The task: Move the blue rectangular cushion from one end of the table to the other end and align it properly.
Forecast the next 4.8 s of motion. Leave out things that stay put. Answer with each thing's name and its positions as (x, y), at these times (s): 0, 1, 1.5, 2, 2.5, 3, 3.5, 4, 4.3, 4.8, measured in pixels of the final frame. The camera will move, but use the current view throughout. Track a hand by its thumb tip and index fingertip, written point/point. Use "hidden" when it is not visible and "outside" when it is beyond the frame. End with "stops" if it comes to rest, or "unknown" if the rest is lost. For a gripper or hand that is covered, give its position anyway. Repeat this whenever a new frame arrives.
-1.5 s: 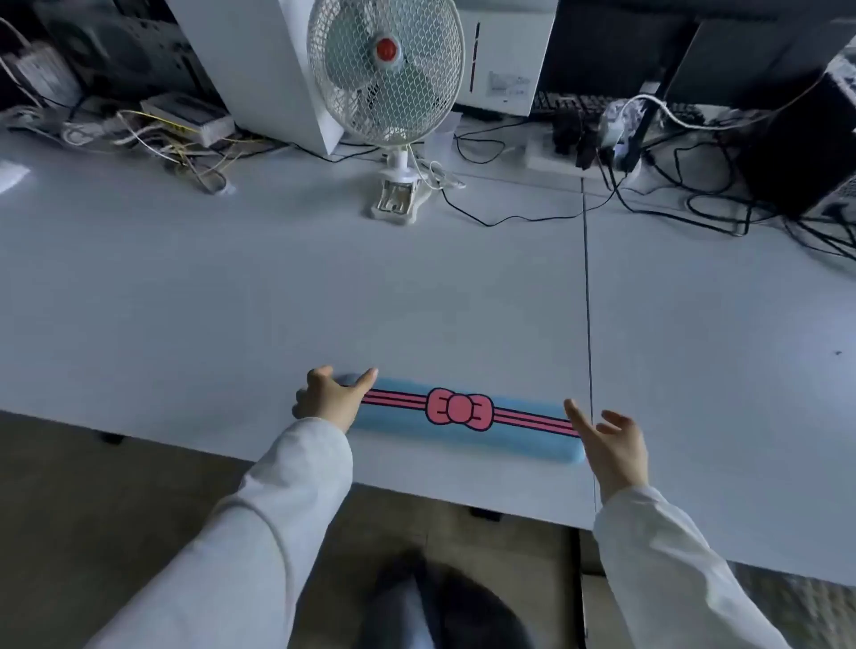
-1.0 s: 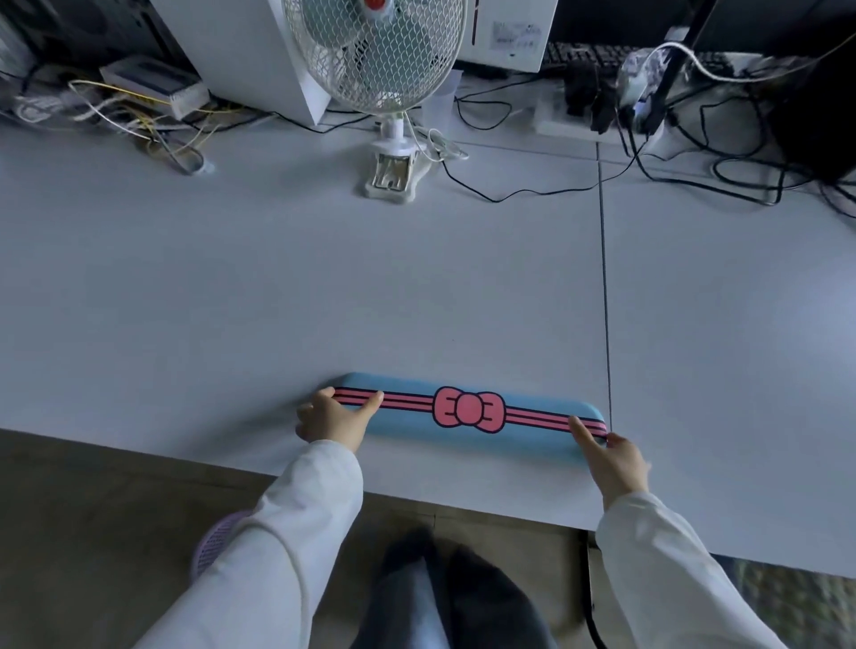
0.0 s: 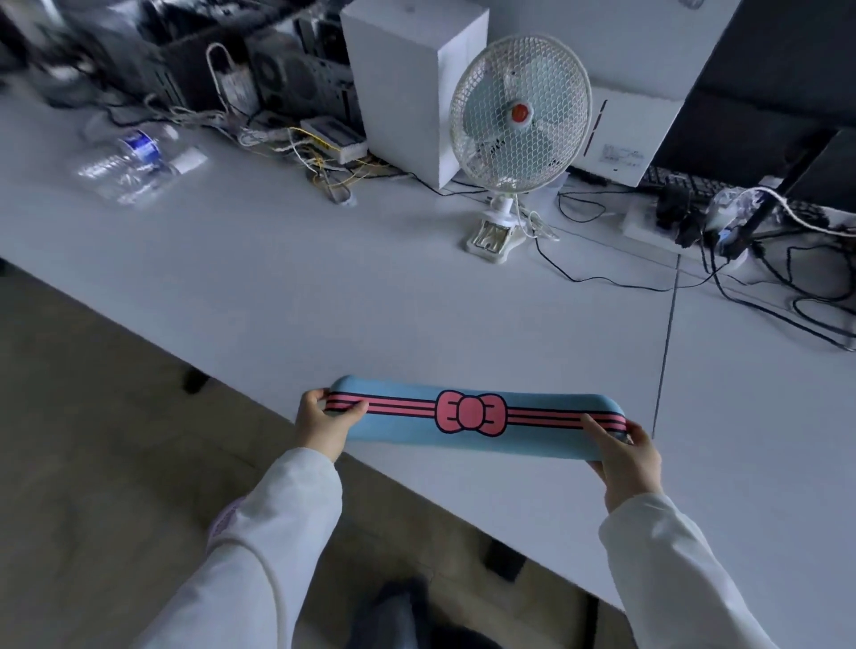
blue cushion with pink bow: (471, 416) outside outside outside outside outside outside outside outside outside
left hand: (367, 402)/(337, 391) outside outside outside outside outside outside outside outside outside
right hand: (582, 414)/(600, 409) outside/(12, 522) outside outside outside outside outside outside outside outside

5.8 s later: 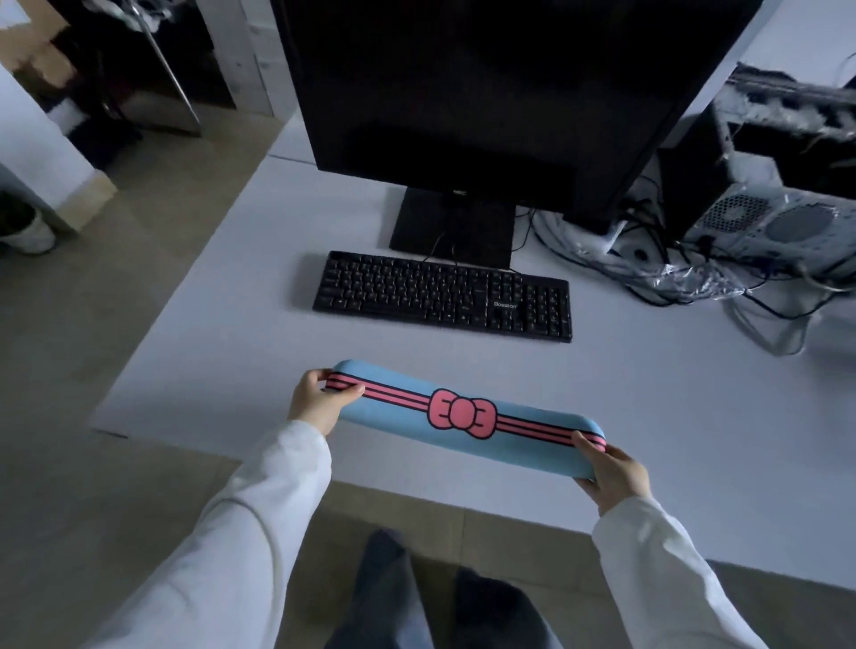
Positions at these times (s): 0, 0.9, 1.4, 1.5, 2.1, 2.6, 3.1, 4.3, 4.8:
blue cushion with pink bow: (463, 418) (453, 424) (452, 425) (452, 427) (451, 405) (443, 394) (441, 392) stops
left hand: (366, 386)/(340, 374) (370, 349)/(367, 354) (365, 346)/(345, 340) (370, 353)/(353, 350) (358, 365)/(343, 355) (345, 368)/(330, 370) (356, 353)/(339, 342) (376, 363)/(379, 351) (357, 365)/(342, 334)
right hand: (572, 433)/(580, 437) (553, 475)/(549, 485) (558, 461)/(577, 490) (548, 462)/(562, 487) (541, 417)/(565, 423) (531, 386)/(551, 389) (541, 366)/(553, 370) (513, 382)/(519, 365) (564, 409)/(591, 391)

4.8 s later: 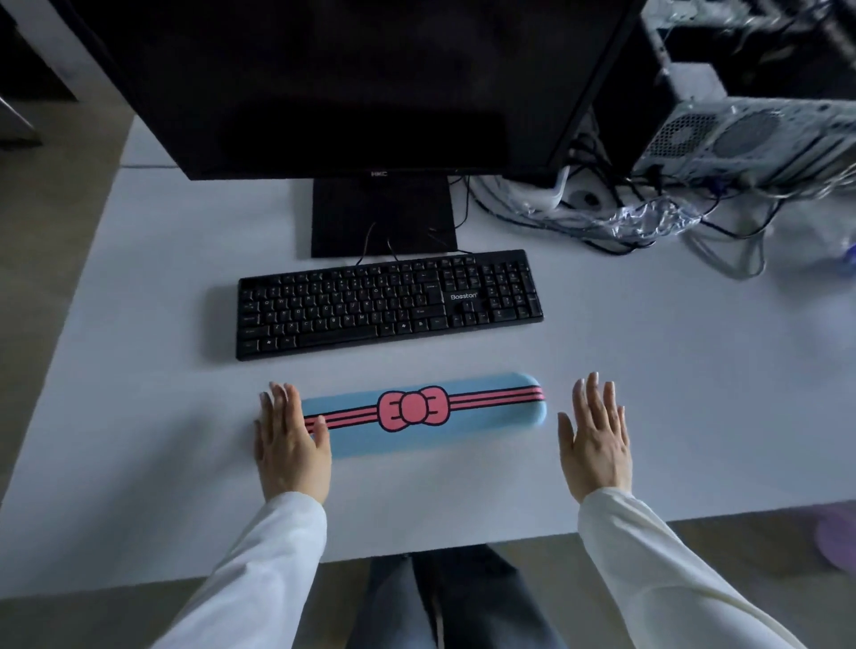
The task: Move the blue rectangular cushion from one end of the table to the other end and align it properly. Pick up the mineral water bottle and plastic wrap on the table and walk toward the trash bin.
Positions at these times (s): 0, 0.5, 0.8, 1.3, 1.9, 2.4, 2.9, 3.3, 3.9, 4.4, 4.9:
clear water bottle with blue label: (848, 254) (848, 254) (848, 254) (848, 254) (848, 254) (848, 254) (848, 254) outside outside outside outside
left hand: (313, 419)/(283, 385) (454, 422)/(435, 381) (628, 422)/(603, 383) outside/(833, 368) outside outside/(836, 262) outside/(844, 248) outside/(854, 251) outside outside outside
right hand: (560, 410)/(580, 376) (667, 435)/(692, 406) (843, 475)/outside outside outside outside outside outside outside outside outside

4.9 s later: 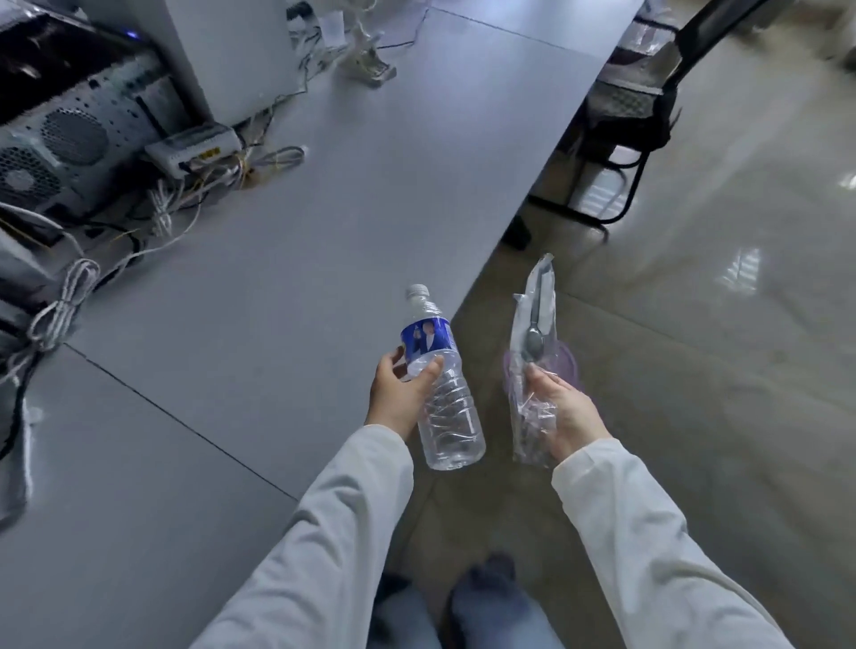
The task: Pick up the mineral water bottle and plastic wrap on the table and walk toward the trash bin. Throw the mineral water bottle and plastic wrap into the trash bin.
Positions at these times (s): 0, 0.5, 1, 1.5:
clear water bottle with blue label: (439, 380) (596, 374) (593, 357) (563, 369)
clear plastic wrap with spoon: (534, 359) (717, 381) (674, 359) (613, 370)
left hand: (443, 356)/(411, 343) (615, 352)/(575, 340) (610, 331)/(578, 328) (572, 348)/(552, 349)
right hand: (521, 367)/(515, 371) (705, 385)/(711, 393) (665, 356)/(658, 363) (606, 362)/(601, 370)

